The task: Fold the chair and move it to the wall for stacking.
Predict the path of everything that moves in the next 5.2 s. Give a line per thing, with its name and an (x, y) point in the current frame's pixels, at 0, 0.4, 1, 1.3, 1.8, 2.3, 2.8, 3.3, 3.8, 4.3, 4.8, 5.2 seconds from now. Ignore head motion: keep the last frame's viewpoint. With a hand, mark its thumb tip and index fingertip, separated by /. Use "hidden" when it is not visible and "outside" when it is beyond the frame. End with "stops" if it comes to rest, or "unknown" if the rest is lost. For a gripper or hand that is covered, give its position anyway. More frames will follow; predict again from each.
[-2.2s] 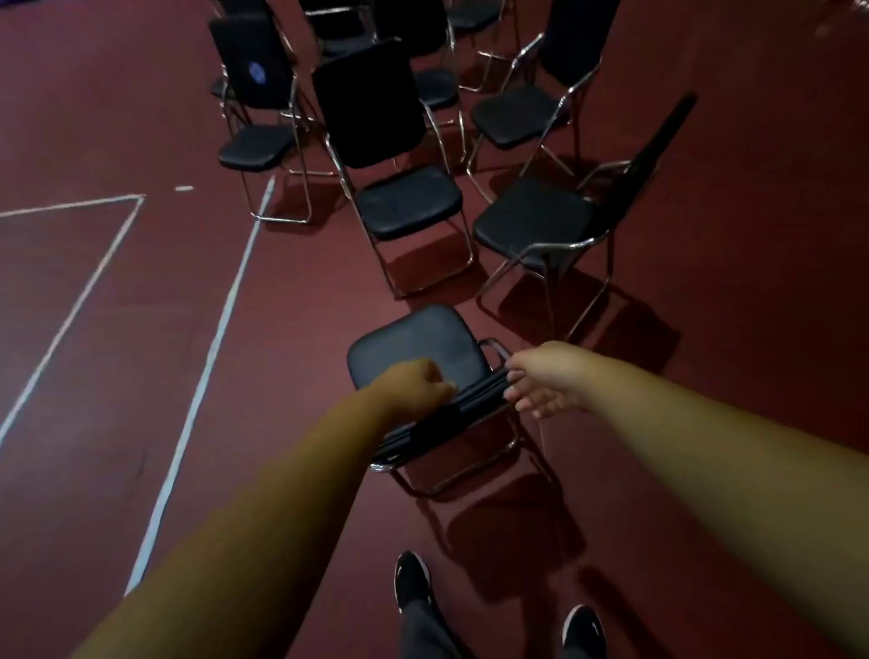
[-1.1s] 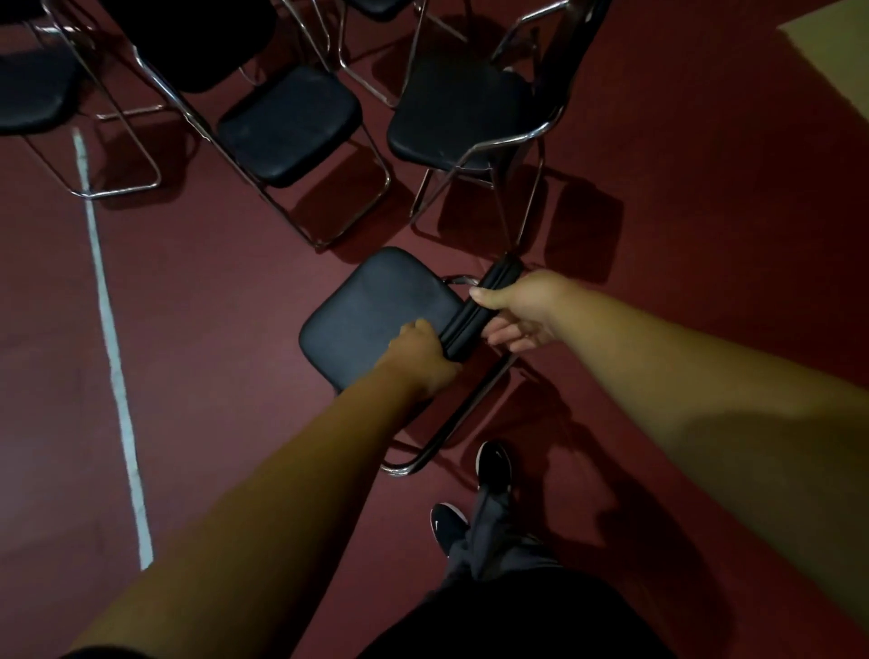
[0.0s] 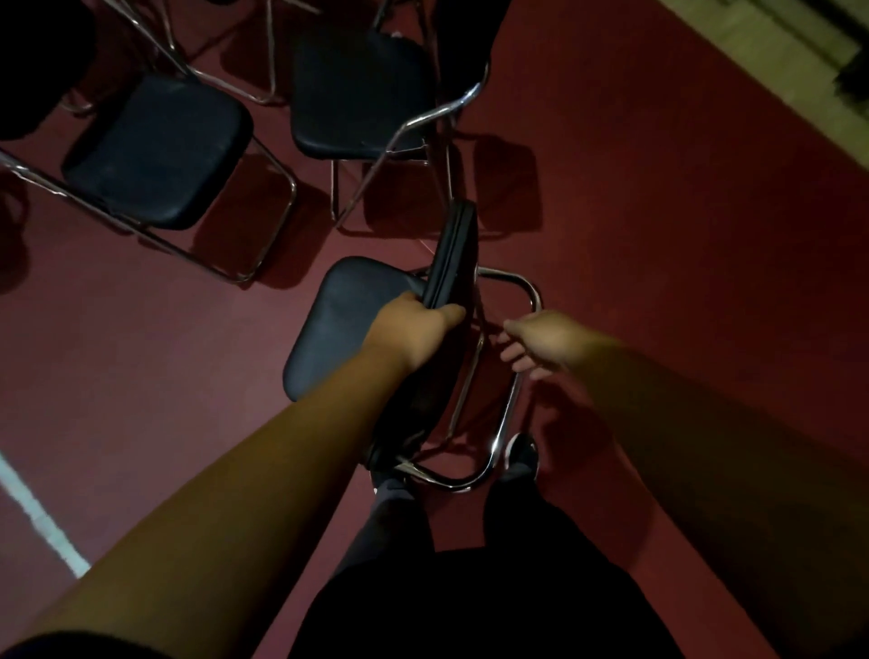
black folding chair with chrome frame: (407, 347) (418, 352) (413, 348) (417, 347) (416, 354) (413, 360) (374, 334) (420, 354) (565, 401) (631, 428) (650, 432) (681, 411)
left hand: (462, 306)/(440, 310) (433, 299)/(427, 299) (431, 299)/(425, 301) (431, 276)/(424, 299) (475, 275)/(460, 312) (449, 299)/(438, 334) (374, 272)/(365, 305) (453, 296)/(443, 312) (634, 418)/(597, 403) (567, 392)/(579, 360) (589, 410)/(613, 396) (641, 400)/(650, 384)
right hand: (505, 321)/(498, 344) (505, 362)/(509, 366) (503, 374)/(506, 378) (487, 341)/(492, 358) (493, 268)/(454, 307) (448, 290)/(454, 305) (375, 266)/(406, 291) (458, 286)/(465, 298) (645, 317)/(624, 326) (717, 361)/(727, 389) (731, 358)/(728, 381) (722, 316)/(735, 336)

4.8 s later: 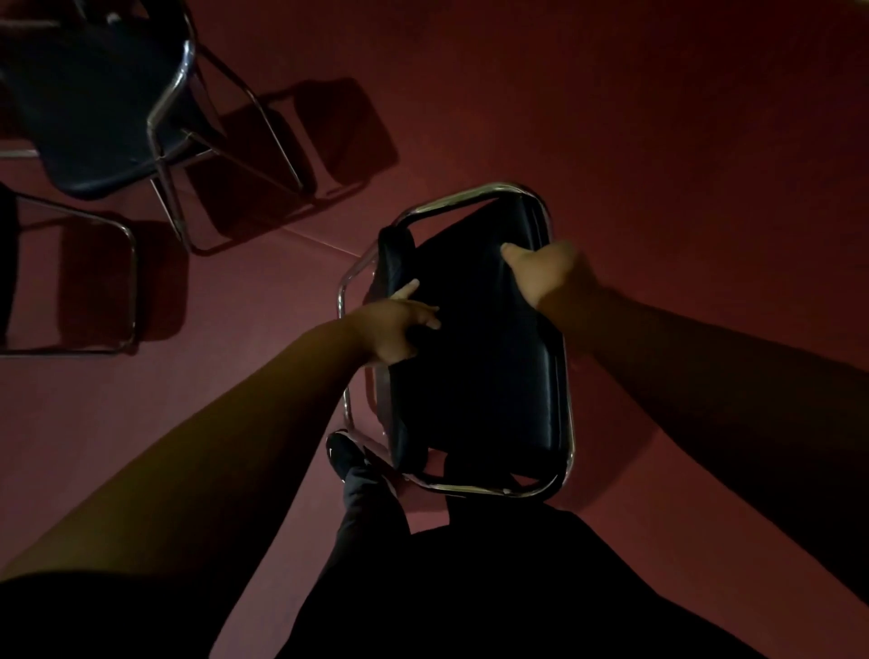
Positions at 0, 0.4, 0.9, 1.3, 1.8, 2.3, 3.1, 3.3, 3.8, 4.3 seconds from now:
black folding chair with chrome frame: (459, 351) (475, 320) (440, 273) (430, 238) (405, 176) (343, 96) outside outside outside outside
left hand: (408, 351)/(434, 325) (450, 320)/(460, 298) (323, 188)/(314, 153) (358, 148)/(348, 85) (340, 94)/(338, 42) (318, 62)/(295, 37) outside outside outside outside
right hand: (509, 241)/(529, 262) (481, 202)/(507, 216) (366, 166)/(409, 131) (375, 177)/(388, 122) (417, 132)/(449, 98) (345, 43)/(346, 11) outside outside outside outside

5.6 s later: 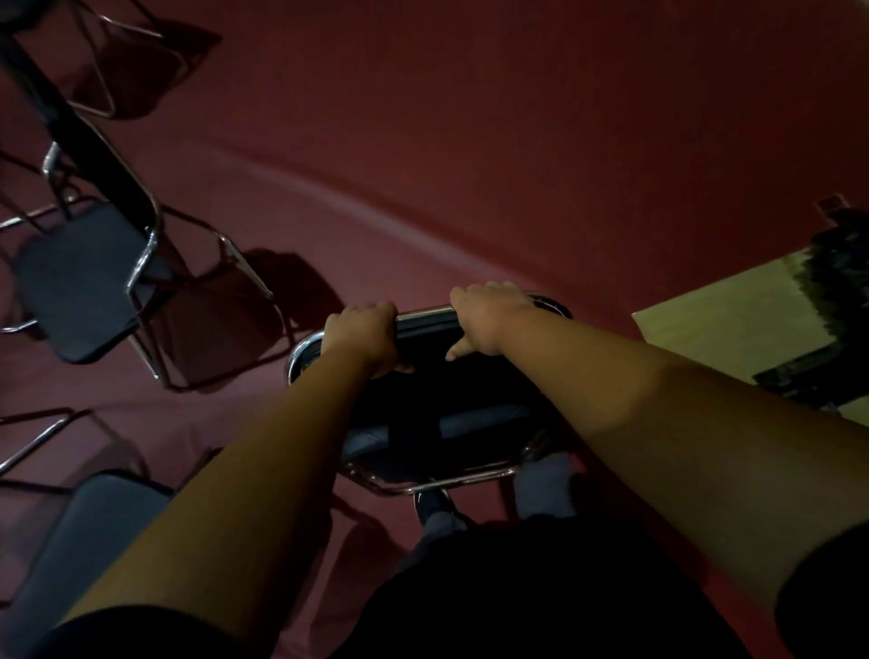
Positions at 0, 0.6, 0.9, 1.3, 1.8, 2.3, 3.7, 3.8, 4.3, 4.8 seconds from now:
black folding chair with chrome frame: (437, 404) (523, 193) (570, 82) (559, 51) (506, 17) outside outside outside outside outside
left hand: (413, 370)/(390, 328) (498, 167)/(480, 133) (554, 55)/(544, 16) (544, 19)/outside outside outside outside outside outside outside
right hand: (445, 361)/(462, 310) (533, 167)/(542, 144) (587, 60)/(607, 36) (573, 26)/(600, 9) outside outside outside outside outside outside

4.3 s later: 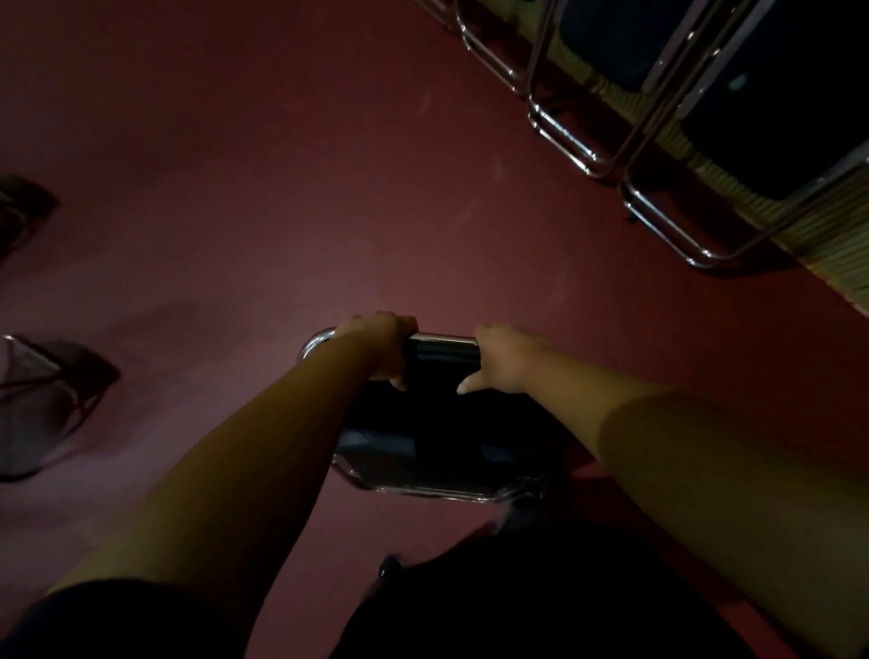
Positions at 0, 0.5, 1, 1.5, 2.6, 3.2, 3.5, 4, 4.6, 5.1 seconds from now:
black folding chair with chrome frame: (434, 421) (544, 256) (546, 248) (580, 219) (773, 141) (765, 132) (760, 133) (773, 114) (765, 126) (765, 126)
left hand: (406, 390)/(410, 344) (528, 167)/(541, 118) (549, 118)/(566, 72) (647, 60)/(654, 44) outside outside outside outside outside outside
right hand: (457, 393)/(484, 351) (571, 183)/(613, 151) (591, 137)/(634, 118) (706, 82)/(720, 88) outside outside outside outside outside outside

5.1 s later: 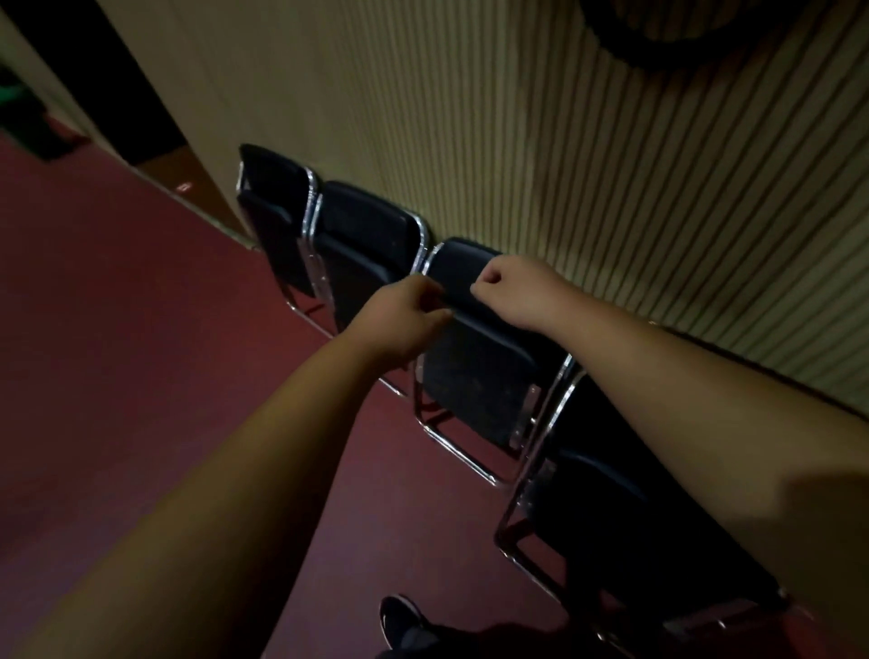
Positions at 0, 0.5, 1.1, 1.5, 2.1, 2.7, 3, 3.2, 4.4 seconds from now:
left hand: (449, 314)/(440, 298) (155, 270)/(160, 267) outside outside outside outside outside outside outside
right hand: (477, 288)/(480, 299) (174, 250)/(176, 255) outside outside outside outside outside outside outside

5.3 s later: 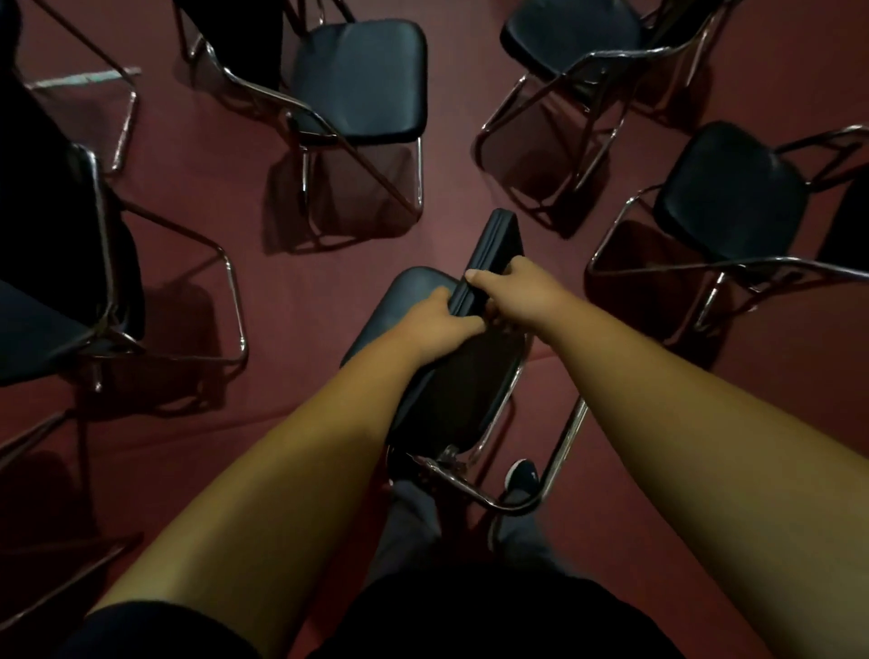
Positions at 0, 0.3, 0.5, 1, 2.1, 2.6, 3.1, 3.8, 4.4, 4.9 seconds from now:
black folding chair with chrome frame: (448, 367) (457, 357) (459, 351) (459, 357) (436, 345) (471, 376) (530, 404) (604, 457) (623, 442) (621, 406)
left hand: (483, 322)/(462, 302) (484, 317)/(461, 314) (489, 318)/(463, 317) (510, 330)/(485, 323) (496, 300)/(476, 307) (620, 351)/(586, 360) (756, 443)/(691, 409) (680, 455)/(679, 434) (779, 380)/(786, 377) (783, 279)/(847, 238)
right hand: (465, 270)/(490, 288) (568, 330)/(559, 337) (591, 378)/(588, 387) (576, 396)/(579, 409) (509, 272)/(491, 312) (632, 294)/(598, 327) (770, 375)/(719, 386) (846, 427)/(819, 458) (812, 340)/(825, 374) (782, 283)/(811, 300)

